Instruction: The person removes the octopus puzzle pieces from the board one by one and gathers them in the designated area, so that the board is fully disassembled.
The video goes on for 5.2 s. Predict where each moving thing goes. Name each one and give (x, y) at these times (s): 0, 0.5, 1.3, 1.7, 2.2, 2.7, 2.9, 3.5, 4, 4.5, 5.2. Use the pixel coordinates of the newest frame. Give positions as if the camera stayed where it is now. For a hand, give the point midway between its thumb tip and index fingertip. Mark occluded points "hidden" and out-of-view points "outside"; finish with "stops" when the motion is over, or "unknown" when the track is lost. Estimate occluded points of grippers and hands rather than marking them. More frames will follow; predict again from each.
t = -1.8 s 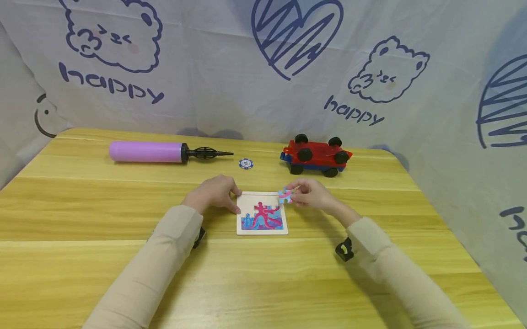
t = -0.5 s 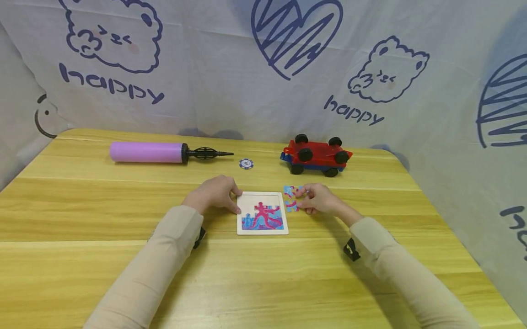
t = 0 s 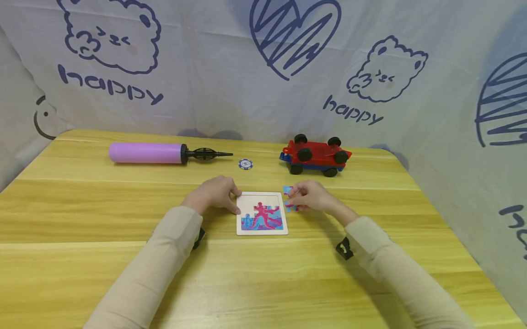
right hand: (286, 198) (271, 199) (257, 207) (257, 210) (257, 210) (257, 210) (257, 210) (258, 209) (257, 209) (258, 207) (259, 199)

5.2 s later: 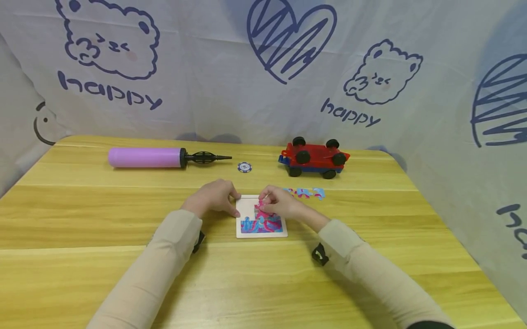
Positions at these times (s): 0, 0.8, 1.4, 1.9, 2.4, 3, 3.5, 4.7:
mostly pink octopus body puzzle piece: (263, 208) (282, 206) (302, 204) (311, 205) (308, 208) stops
right hand: (258, 202) (279, 196) (300, 195) (308, 196) (304, 198) (303, 198) (288, 199) (268, 213)

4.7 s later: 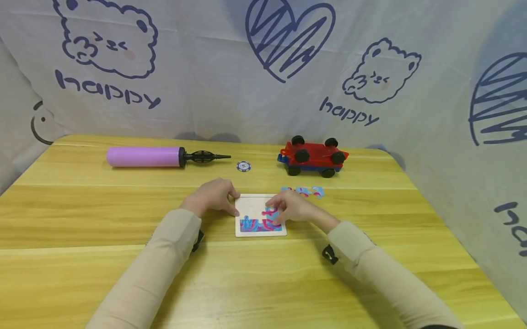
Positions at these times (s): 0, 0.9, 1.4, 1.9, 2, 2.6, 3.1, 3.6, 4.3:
blue and pink edge puzzle piece: (271, 213) (271, 213) (273, 211) (282, 206) (286, 205) (315, 205) (323, 205) stops
right hand: (267, 212) (267, 212) (269, 209) (278, 205) (281, 204) (304, 200) (317, 199) stops

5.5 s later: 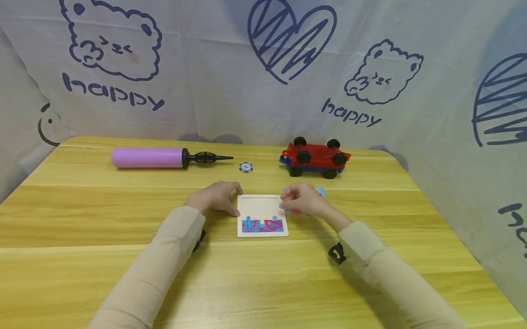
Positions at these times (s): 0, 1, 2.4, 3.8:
blue and purple corner puzzle piece: (249, 225) (249, 225) (250, 223) (297, 218)
right hand: (279, 201) (248, 216) (251, 214) (295, 209)

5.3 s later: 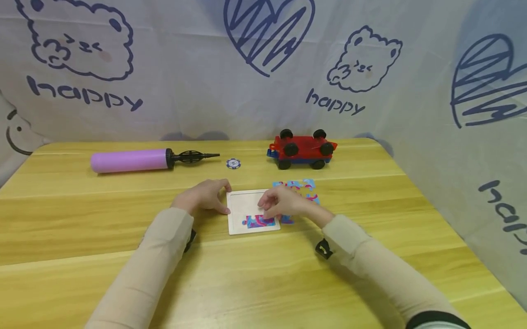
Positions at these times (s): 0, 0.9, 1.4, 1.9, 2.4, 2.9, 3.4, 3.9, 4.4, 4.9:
pink and blue striped puzzle piece: (254, 221) (253, 221) (254, 220) (255, 218) (256, 218) (271, 212) (297, 211) (303, 214) (304, 216) (305, 218)
right hand: (260, 210) (257, 219) (257, 214) (258, 210) (259, 210) (274, 205) (298, 204) (304, 207) (305, 208) (291, 205)

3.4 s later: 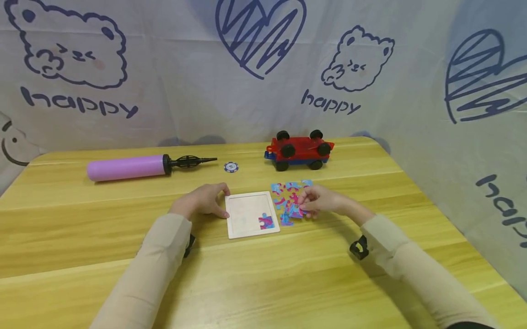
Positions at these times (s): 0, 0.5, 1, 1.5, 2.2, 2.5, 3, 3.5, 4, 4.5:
pink and blue striped puzzle piece: (295, 212) (302, 215) (303, 217) stops
purple and magenta corner puzzle piece: (266, 221) (266, 221) (266, 221) (266, 221) (266, 221) (265, 222) (266, 220) (269, 217) (289, 210) (312, 207)
right hand: (297, 205) (302, 208) (303, 209) (289, 206) (265, 213) (264, 218) (265, 216) (267, 206) (287, 201) (307, 199)

